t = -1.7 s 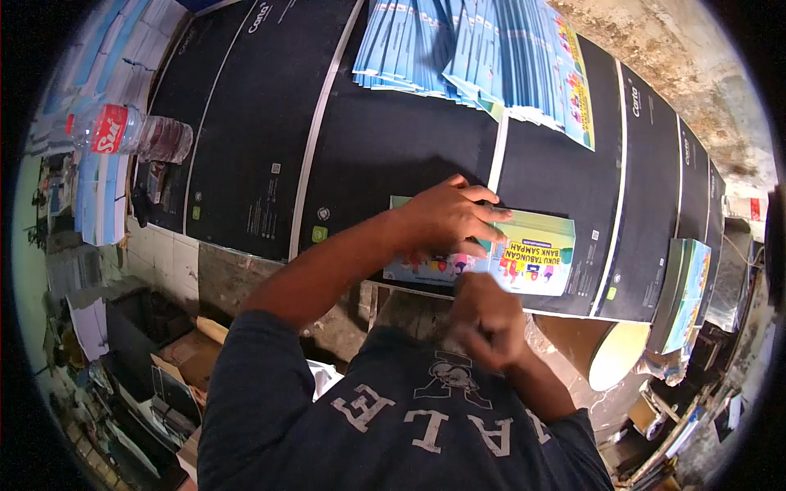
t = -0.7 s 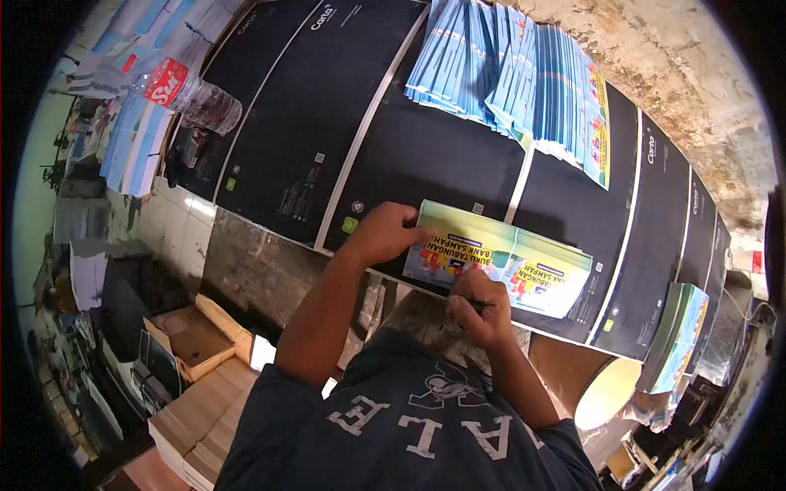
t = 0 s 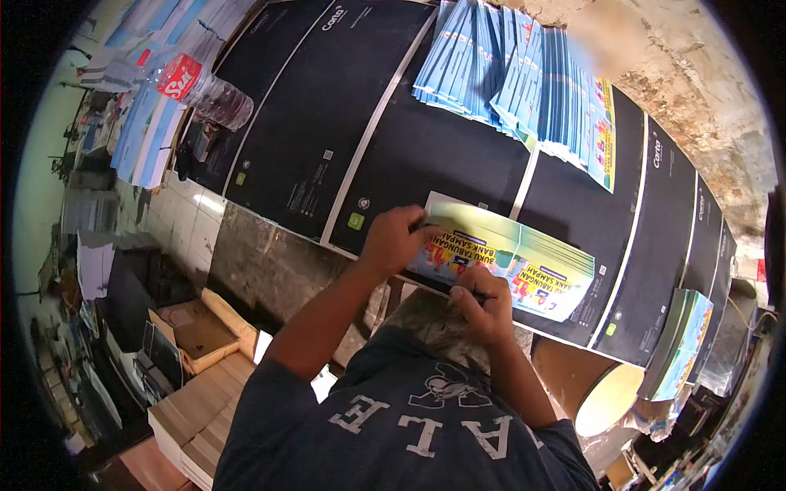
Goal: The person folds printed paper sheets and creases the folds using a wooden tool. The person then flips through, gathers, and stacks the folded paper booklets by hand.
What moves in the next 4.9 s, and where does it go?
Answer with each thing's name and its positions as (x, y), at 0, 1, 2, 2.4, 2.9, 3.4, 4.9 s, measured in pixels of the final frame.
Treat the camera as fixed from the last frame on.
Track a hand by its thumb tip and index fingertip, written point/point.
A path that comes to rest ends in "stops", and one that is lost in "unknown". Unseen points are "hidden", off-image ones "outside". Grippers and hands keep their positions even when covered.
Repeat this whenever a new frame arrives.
wooden creasing tool: (476, 300) (447, 306) (425, 307) (409, 306) (517, 328) (510, 324) (455, 294)
stack of folded colorful booklets: (504, 258) (487, 248) (484, 248) (488, 248) (498, 253) (504, 261) (502, 252)
left hand: (434, 232)/(426, 223) (434, 236)/(454, 221) (435, 251)/(453, 221) (435, 237)/(452, 222) (433, 239)/(448, 220) (449, 246)/(488, 233) (440, 241)/(413, 216)
right hand: (455, 293)/(461, 300) (437, 302)/(441, 298) (420, 296)/(421, 298) (410, 301)/(410, 298) (508, 305)/(485, 306) (531, 312)/(495, 310) (468, 274)/(445, 280)

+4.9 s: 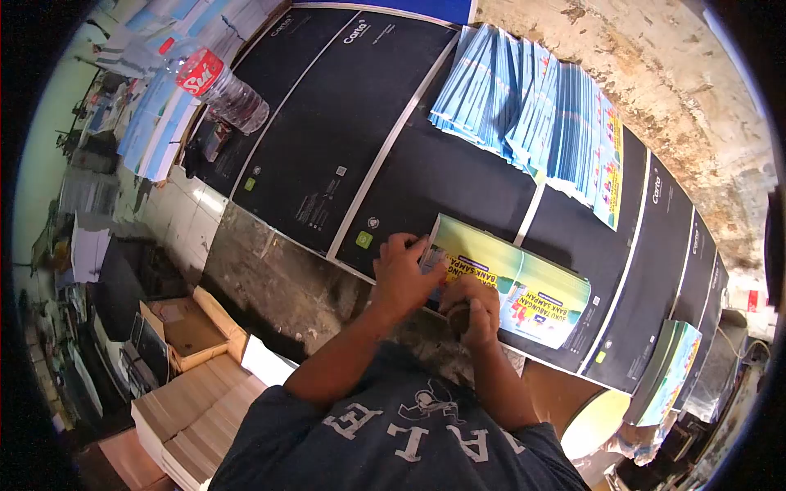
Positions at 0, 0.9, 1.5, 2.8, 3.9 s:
wooden creasing tool: (458, 318) (443, 318) (433, 322) (429, 293) (496, 322)
stack of folded colorful booklets: (504, 280) (503, 282) (496, 282) hidden (519, 285)
right hand: (473, 300)/(449, 304) (470, 304)/(446, 306) (459, 303)/(446, 307) (420, 310)/(414, 308) (498, 323)/(476, 328)

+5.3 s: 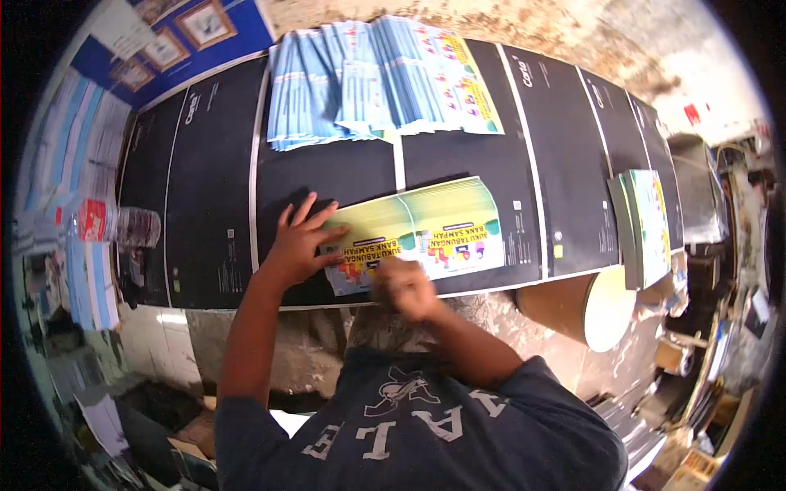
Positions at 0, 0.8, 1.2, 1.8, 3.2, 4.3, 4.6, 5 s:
wooden creasing tool: (384, 292) (477, 254) (559, 205) stops
stack of folded colorful booklets: (415, 236) (424, 233) (427, 240) (432, 268) (405, 305) (426, 292) (416, 290) (394, 289)
bunch of folded colorful booklets: hidden hidden hidden hidden (492, 255) (475, 258) (481, 268) (464, 261)
left hand: (342, 260)/(343, 230) (434, 247)/(426, 213) (416, 224)/(396, 191) (404, 268)/(409, 260) (371, 318)/(383, 294) (390, 301)/(403, 278) (390, 301)/(400, 281) (357, 295)/(369, 277)
right hand: (391, 287)/(389, 296) (505, 248)/(470, 255) (580, 184)/(563, 185) (512, 345)/(504, 332) (505, 265)/(502, 245) (462, 302)/(463, 296) (472, 296)/(473, 294) (483, 285)/(482, 266)

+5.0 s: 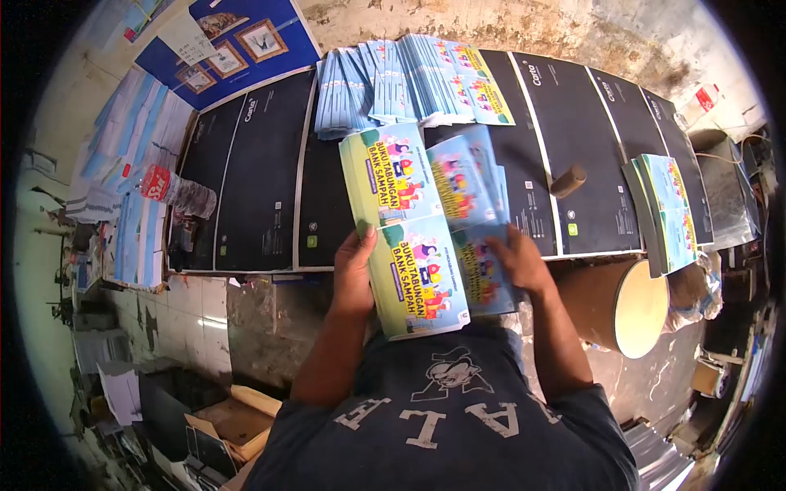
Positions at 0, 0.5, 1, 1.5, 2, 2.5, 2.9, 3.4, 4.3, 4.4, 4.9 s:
stack of folded colorful booklets: (404, 228) (422, 232) (429, 233) (415, 235) (399, 233) (394, 232) (408, 231) (406, 228) (422, 231) (428, 231) (416, 229)
bunch of folded colorful booklets: (473, 221) (469, 205) (474, 205) (478, 208) (481, 222) (462, 220) (461, 225) (461, 223) (475, 221) (479, 219) (470, 219)
left hand: (372, 228)/(384, 218) (399, 236)/(410, 228) (401, 234)/(398, 217) (409, 241)/(417, 242) (395, 239)/(397, 226) (394, 238)/(374, 206) (411, 236)/(384, 199) (407, 233)/(380, 198) (410, 237)/(424, 236) (428, 241)/(437, 239) (404, 235)/(409, 238)
right hand: (489, 241)/(492, 229) (460, 243)/(465, 242) (460, 231)/(462, 242) (459, 239)/(466, 246) (494, 232)/(491, 239) (472, 237)/(475, 241) (449, 248)/(462, 243) (456, 247)/(462, 242) (462, 245)/(463, 242) (456, 247)/(466, 243) (469, 237)/(476, 246)

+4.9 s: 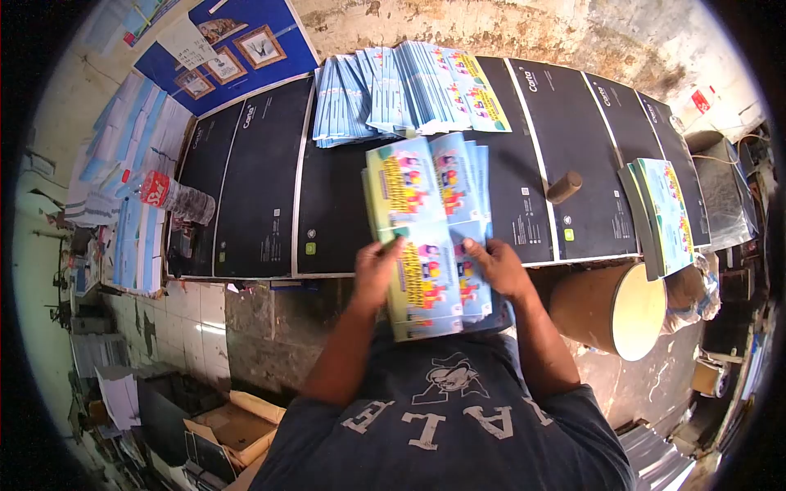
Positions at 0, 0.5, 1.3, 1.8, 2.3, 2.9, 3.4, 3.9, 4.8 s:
stack of folded colorful booklets: (413, 237) (419, 238) (386, 237) (402, 239) (412, 237) (419, 233) (408, 228) (410, 227) (371, 231)
bunch of folded colorful booklets: (467, 226) (465, 214) (469, 230) (468, 225) (470, 216) (471, 221) (463, 212) (465, 210) (446, 223)
left hand: (401, 242)/(406, 246) (417, 245)/(393, 208) (363, 236)/(344, 207) (382, 241)/(359, 208) (403, 239)/(378, 204) (415, 229)/(421, 230) (404, 230)/(384, 199) (403, 228)/(370, 196) (339, 227)/(333, 204)
right hand: (465, 244)/(473, 252) (451, 245)/(469, 254) (482, 245)/(472, 251) (459, 261)/(486, 228) (456, 244)/(455, 224) (453, 231)/(476, 196) (446, 233)/(451, 233) (451, 232)/(455, 215) (453, 227)/(460, 222)

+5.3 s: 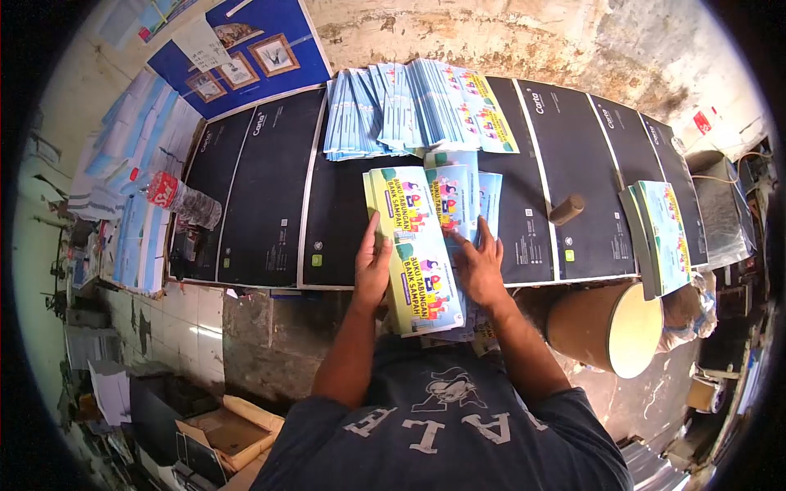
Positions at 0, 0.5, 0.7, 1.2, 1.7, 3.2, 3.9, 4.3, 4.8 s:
stack of folded colorful booklets: (413, 248) (423, 250) (424, 250) (423, 248) (391, 251) (389, 243) (432, 248) (387, 245) (380, 241)
left hand: (389, 239)/(379, 213) (420, 244)/(429, 243) (418, 248)/(423, 246) (405, 239)/(404, 227) (378, 248)/(386, 249) (381, 243)/(378, 224) (428, 249)/(432, 248) (370, 234)/(381, 241) (373, 245)/(374, 230)
right hand: (458, 259)/(458, 231) (451, 252)/(457, 247) (452, 252)/(459, 247) (453, 250)/(460, 247) (457, 249)/(465, 246) stops

